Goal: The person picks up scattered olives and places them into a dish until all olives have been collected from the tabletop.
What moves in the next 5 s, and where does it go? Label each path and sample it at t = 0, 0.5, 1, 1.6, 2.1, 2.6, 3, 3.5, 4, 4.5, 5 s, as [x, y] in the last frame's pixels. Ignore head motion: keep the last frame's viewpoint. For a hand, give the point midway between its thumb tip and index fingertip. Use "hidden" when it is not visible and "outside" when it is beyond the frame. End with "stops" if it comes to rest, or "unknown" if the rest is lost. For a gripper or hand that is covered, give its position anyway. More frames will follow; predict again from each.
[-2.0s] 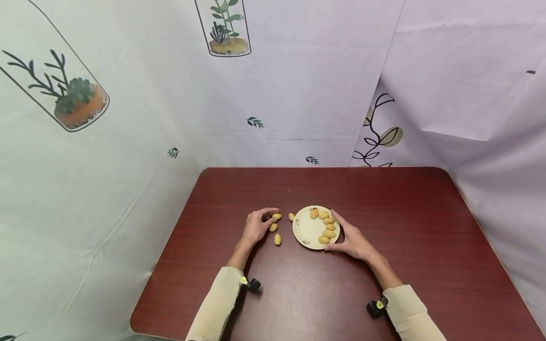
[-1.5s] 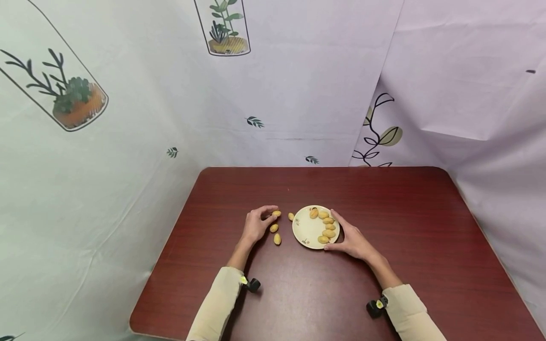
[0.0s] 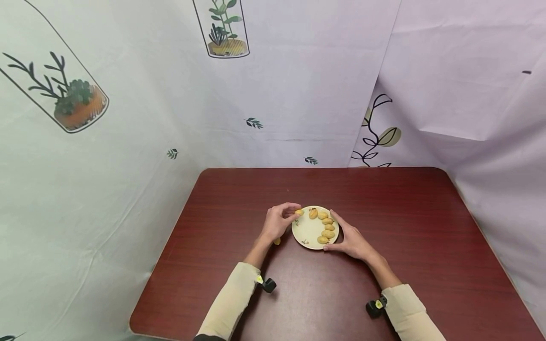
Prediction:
yellow olive: [299, 212] [308, 216] [312, 218] stops
left hand: [297, 213] [305, 217] [310, 220] [313, 223] [314, 223] [313, 222] [306, 216] [291, 212] [281, 213] [271, 218] [271, 224]

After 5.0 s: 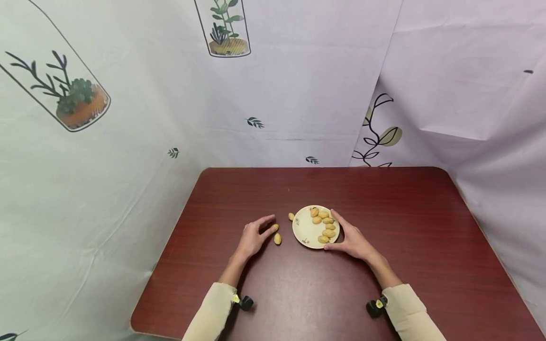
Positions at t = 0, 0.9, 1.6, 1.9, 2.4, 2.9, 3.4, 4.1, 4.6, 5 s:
yellow olive: [275, 227] [275, 228] [276, 220] [283, 215] [294, 213] [303, 214] [310, 218] [316, 222] [318, 224] [319, 225]
left hand: [271, 224] [272, 228] [274, 221] [280, 216] [292, 213] [301, 215] [309, 219] [314, 223] stops

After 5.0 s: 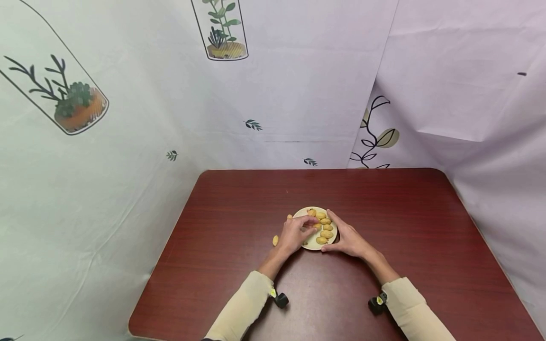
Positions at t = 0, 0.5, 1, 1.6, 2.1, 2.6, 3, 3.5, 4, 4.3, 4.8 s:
left hand: [316, 227] [315, 228] [315, 228] [314, 225] [302, 218] [285, 217] [276, 223] [273, 233] [274, 240] stops

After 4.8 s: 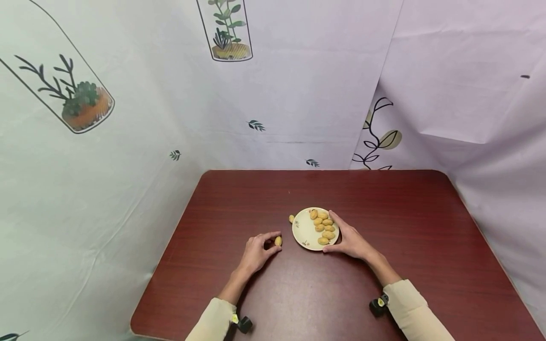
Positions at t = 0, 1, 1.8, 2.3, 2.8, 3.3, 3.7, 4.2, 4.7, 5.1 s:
yellow olive: [278, 242] [285, 255] [281, 258] [281, 260] [283, 256] [283, 252] [284, 244] [291, 233] [301, 231] [308, 231]
left hand: [277, 243] [275, 234] [283, 259] [282, 263] [282, 257] [283, 253] [281, 245] [289, 234] [300, 230] [309, 231]

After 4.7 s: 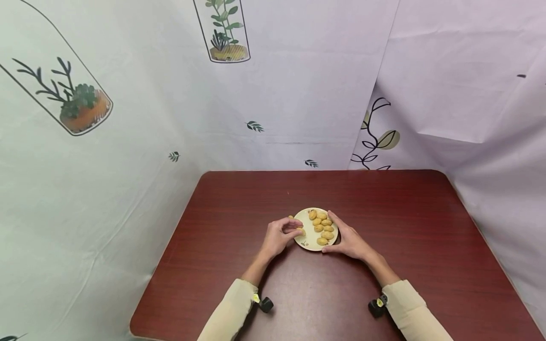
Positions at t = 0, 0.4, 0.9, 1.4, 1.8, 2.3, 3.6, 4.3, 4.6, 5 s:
yellow olive: [300, 231] [307, 231] [311, 234] [313, 236] [314, 238] [312, 239] [317, 234] stops
left hand: [299, 231] [308, 232] [311, 233] [311, 234] [311, 234] [311, 238] [313, 235] [307, 230] [298, 221] [287, 214]

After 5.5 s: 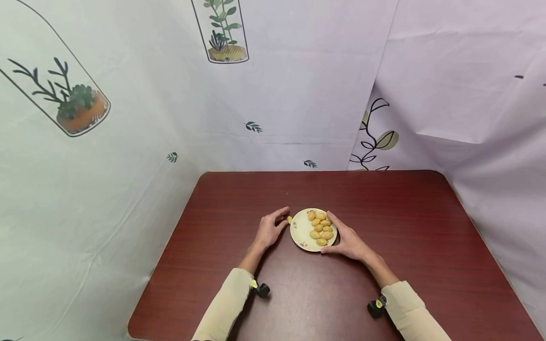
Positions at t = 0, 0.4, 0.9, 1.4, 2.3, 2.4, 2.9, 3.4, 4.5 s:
yellow olive: [289, 220] [289, 219] [289, 220] [288, 221] [287, 216] [288, 216] [297, 218] [303, 222] hidden
left hand: [285, 216] [287, 218] [289, 220] [287, 223] [285, 218] [287, 218] [295, 220] [302, 224] unknown

